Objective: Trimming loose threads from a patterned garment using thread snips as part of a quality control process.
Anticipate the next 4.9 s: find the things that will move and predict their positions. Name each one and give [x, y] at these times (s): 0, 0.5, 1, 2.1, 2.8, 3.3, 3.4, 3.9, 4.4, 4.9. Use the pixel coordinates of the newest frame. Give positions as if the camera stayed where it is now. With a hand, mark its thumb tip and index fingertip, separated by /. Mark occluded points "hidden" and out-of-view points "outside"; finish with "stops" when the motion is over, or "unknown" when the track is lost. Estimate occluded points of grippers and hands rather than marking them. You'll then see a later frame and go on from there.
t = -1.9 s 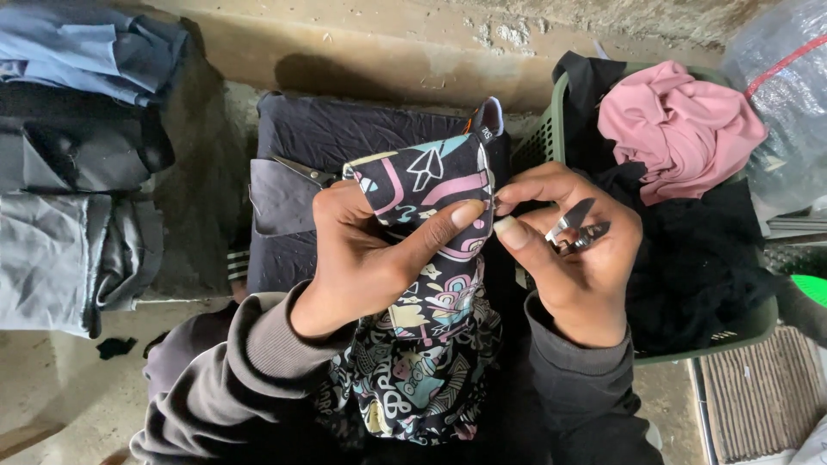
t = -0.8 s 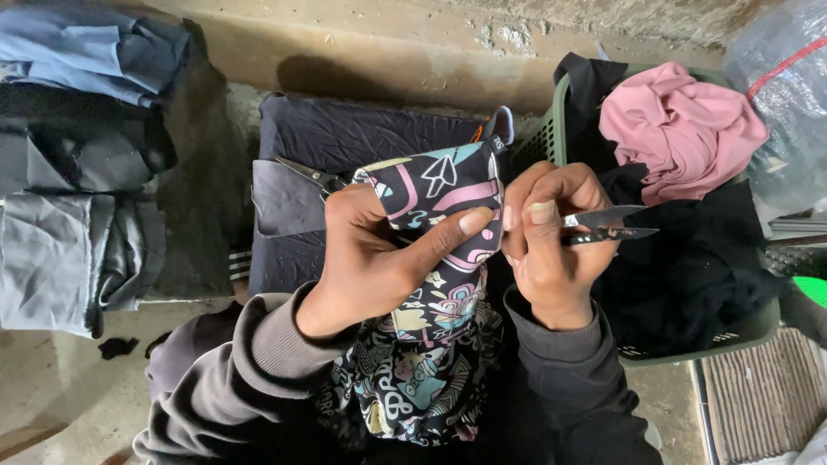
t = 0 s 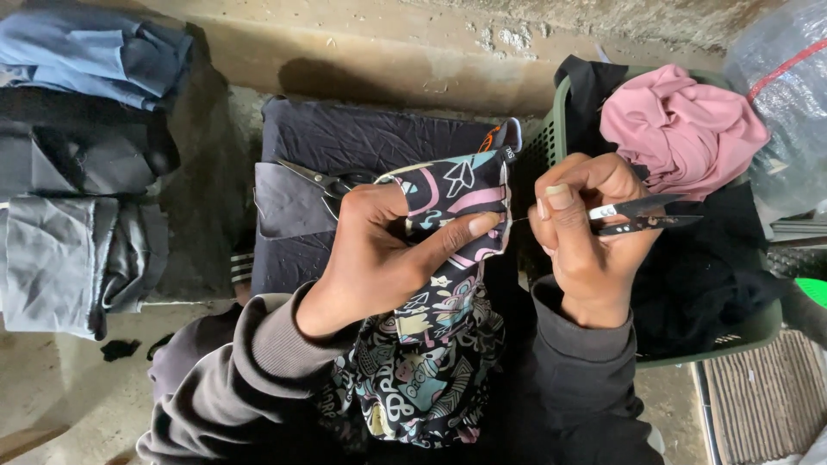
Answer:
black garment with pastel doodle print: [426, 307] [415, 290] [415, 290] [416, 267] [415, 275] [425, 264] [424, 271] [424, 287] [421, 294] [416, 287]
small black metal thread snips: [633, 216] [590, 195] [566, 215] [577, 230] [570, 246] [563, 233] [566, 225] [590, 224] [589, 213] [545, 249]
left hand: [492, 226]/[491, 205] [458, 191]/[451, 199] [463, 204]/[445, 206] [456, 193]/[433, 156] [467, 227]/[449, 224] [428, 180]/[432, 156] [406, 164]/[445, 169] [493, 266]/[506, 201] [479, 276]/[483, 211] [453, 238]/[407, 70]
right hand: [554, 185]/[561, 197] [515, 180]/[530, 145] [492, 191]/[500, 189] [502, 213]/[511, 212] [505, 243]/[519, 252] [486, 241]/[517, 255] [488, 221]/[511, 237] [505, 196]/[523, 221] [520, 194]/[519, 206] [502, 284]/[494, 249]

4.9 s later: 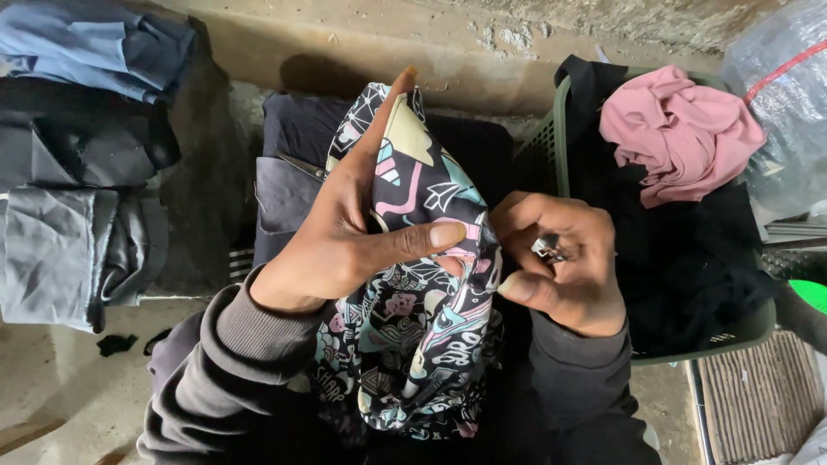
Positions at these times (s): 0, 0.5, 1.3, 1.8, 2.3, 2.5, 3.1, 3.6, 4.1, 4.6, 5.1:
black garment with pastel doodle print: [420, 284] [417, 290] [418, 292] [418, 294] [423, 301] [423, 301] [406, 273] [419, 274] [420, 285] [423, 282] [417, 297]
small black metal thread snips: [548, 248] [574, 273] [574, 278] [591, 278] [579, 269] [578, 269] [533, 241] [558, 244] [558, 259] [578, 267] [544, 236]
left hand: [457, 235]/[413, 68] [460, 215]/[408, 62] [461, 238]/[430, 161] [471, 231]/[448, 143] [478, 232]/[450, 145] [481, 233]/[450, 143] [419, 171]/[361, 76] [421, 163]/[362, 80] [444, 168]/[420, 130] [467, 310]/[482, 203] [447, 214]/[434, 223]
right hand: [505, 281]/[497, 247] [479, 271]/[514, 260] [484, 268]/[514, 265] [504, 257]/[526, 227] [489, 243]/[511, 237] [498, 230]/[511, 241] [467, 272]/[500, 255] [471, 252]/[506, 251] [469, 254]/[499, 254] [487, 270]/[515, 264] [456, 269]/[485, 203]

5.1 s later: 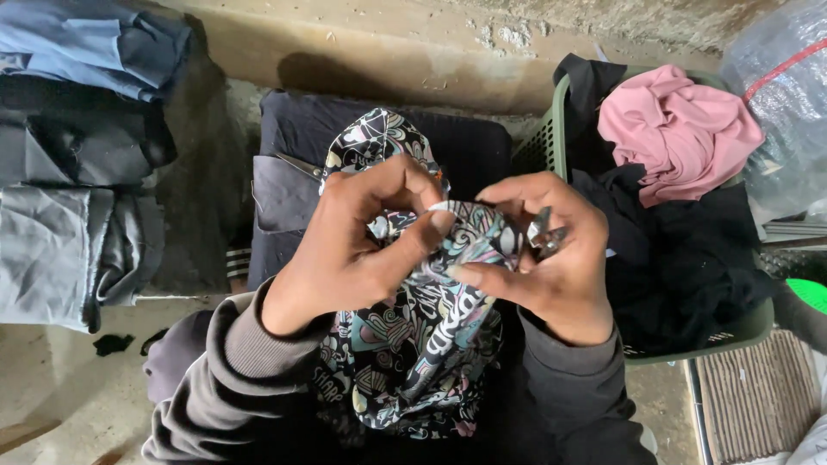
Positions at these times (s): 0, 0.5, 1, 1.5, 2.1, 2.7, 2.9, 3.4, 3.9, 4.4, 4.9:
black garment with pastel doodle print: [416, 297] [401, 294] [405, 294] [405, 298] [386, 272] [403, 263] [404, 269] [405, 274] [402, 266] [409, 273] [421, 293]
small black metal thread snips: [544, 235] [499, 248] [545, 240] [544, 238] [516, 260] [608, 219] [605, 209] [591, 239] [626, 293] [608, 297] [568, 272]
left hand: [446, 214]/[433, 222] [433, 190]/[413, 225] [422, 182]/[384, 227] [440, 253]/[411, 261] [221, 61]/[230, 127] [252, 77]/[181, 162] [294, 126]/[267, 175] [281, 135]/[276, 151] [257, 116]/[266, 142] [337, 166]/[342, 144] [440, 214]/[459, 197]
right hand: [456, 269]/[485, 202] [427, 245]/[447, 222] [486, 237]/[487, 245] [480, 242]/[480, 247] [473, 301]/[473, 289] [552, 239]/[585, 247] [523, 236]/[540, 227] [526, 212]/[551, 221] [589, 208]/[599, 249] [563, 223]/[585, 255] [508, 243]/[545, 223]

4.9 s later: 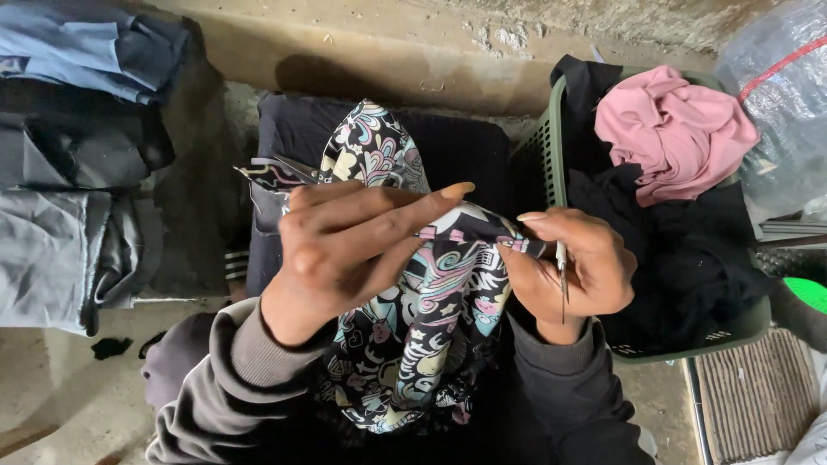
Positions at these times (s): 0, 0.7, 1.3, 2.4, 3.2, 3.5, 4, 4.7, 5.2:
black garment with pastel doodle print: [416, 291] [407, 284] [421, 310] [395, 253] [396, 253] [395, 254] [399, 248] [410, 279] [395, 269]
small black metal thread snips: [562, 269] [588, 313] [585, 326] [508, 302] [495, 305] [494, 304] [559, 290] [582, 356] [545, 292]
left hand: [434, 211]/[451, 194] [411, 193]/[423, 174] [458, 253]/[454, 242] [453, 302]/[453, 290] [454, 309]/[452, 298] [450, 308]/[451, 298] [435, 299]/[437, 284] [414, 257]/[435, 251] [431, 279]/[399, 291]
right hand: [503, 241]/[539, 221] [522, 235]/[544, 253] [500, 283]/[537, 278] [526, 308]/[496, 269] [513, 311]/[488, 279] [511, 308]/[486, 280] [555, 370]/[496, 255] [511, 291]/[525, 289] [568, 371]/[503, 257]

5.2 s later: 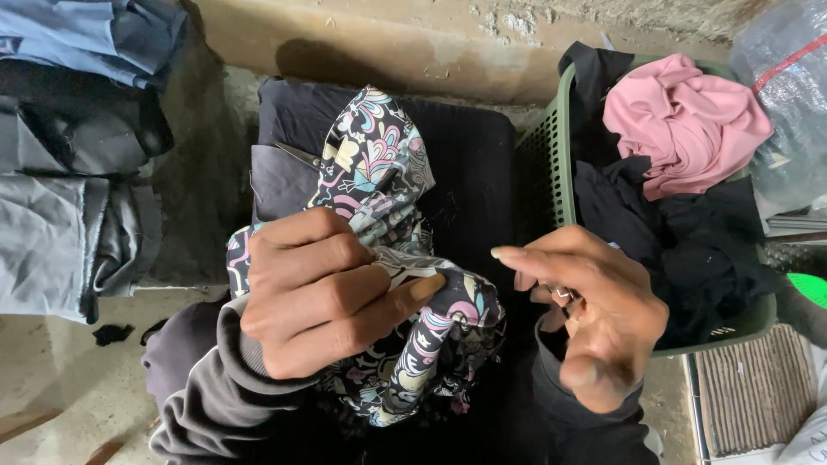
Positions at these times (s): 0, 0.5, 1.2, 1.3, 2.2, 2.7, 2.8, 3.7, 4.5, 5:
black garment with pastel doodle print: [403, 269] [406, 268] [405, 269] [405, 269] [408, 281] [409, 281] [410, 280] [414, 289] [404, 259] [413, 262]
small black metal thread snips: [560, 294] [503, 300] [489, 299] [489, 299] [529, 285] [570, 228] [567, 225] [574, 300] [609, 278] [631, 303]
left hand: [441, 279]/[407, 291] [448, 286]/[404, 306] [444, 290]/[414, 305] [442, 291]/[422, 305] [406, 250]/[384, 266] [407, 189]/[373, 197] [417, 199]/[388, 185] [450, 252]/[410, 253] [309, 138]/[275, 173] [343, 124]/[351, 109]
right hand: [584, 379]/[515, 256] [518, 306]/[494, 265] [504, 305]/[487, 272] [506, 303]/[487, 270] [452, 305]/[480, 281] [509, 216]/[536, 236] [509, 211]/[543, 233] [507, 265]/[546, 264] [600, 215]/[599, 237] [581, 230]/[617, 254]

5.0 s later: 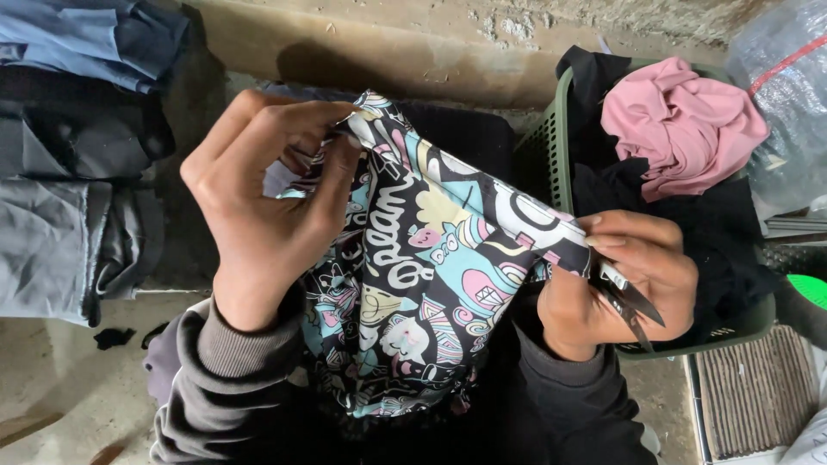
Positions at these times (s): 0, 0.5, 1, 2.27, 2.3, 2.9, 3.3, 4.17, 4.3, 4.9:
black garment with pastel doodle print: [411, 261] [414, 297] [403, 272] [406, 297] [406, 297] [409, 287] [396, 276] [370, 267] [370, 267] [382, 283]
small black metal thread snips: [625, 300] [570, 263] [560, 254] [557, 234] [556, 232] [550, 228] [520, 236] [628, 216] [638, 213] [710, 215]
left hand: [342, 126]/[349, 111] [473, 231]/[483, 194] [356, 177]/[372, 153] [466, 270]/[477, 236] [469, 271]/[477, 239] [445, 234]/[454, 246] [366, 150]/[346, 205] [101, 75]/[102, 123] [107, 84]/[104, 88] [266, 214]/[179, 248]
right hand: [576, 228]/[611, 252] [528, 211]/[545, 215] [515, 221]/[535, 196] [511, 238]/[517, 250] [511, 239]/[517, 255] [494, 228]/[501, 253] [480, 232]/[485, 241] [576, 214]/[588, 237] [580, 205]/[595, 238] [625, 223]/[649, 218]

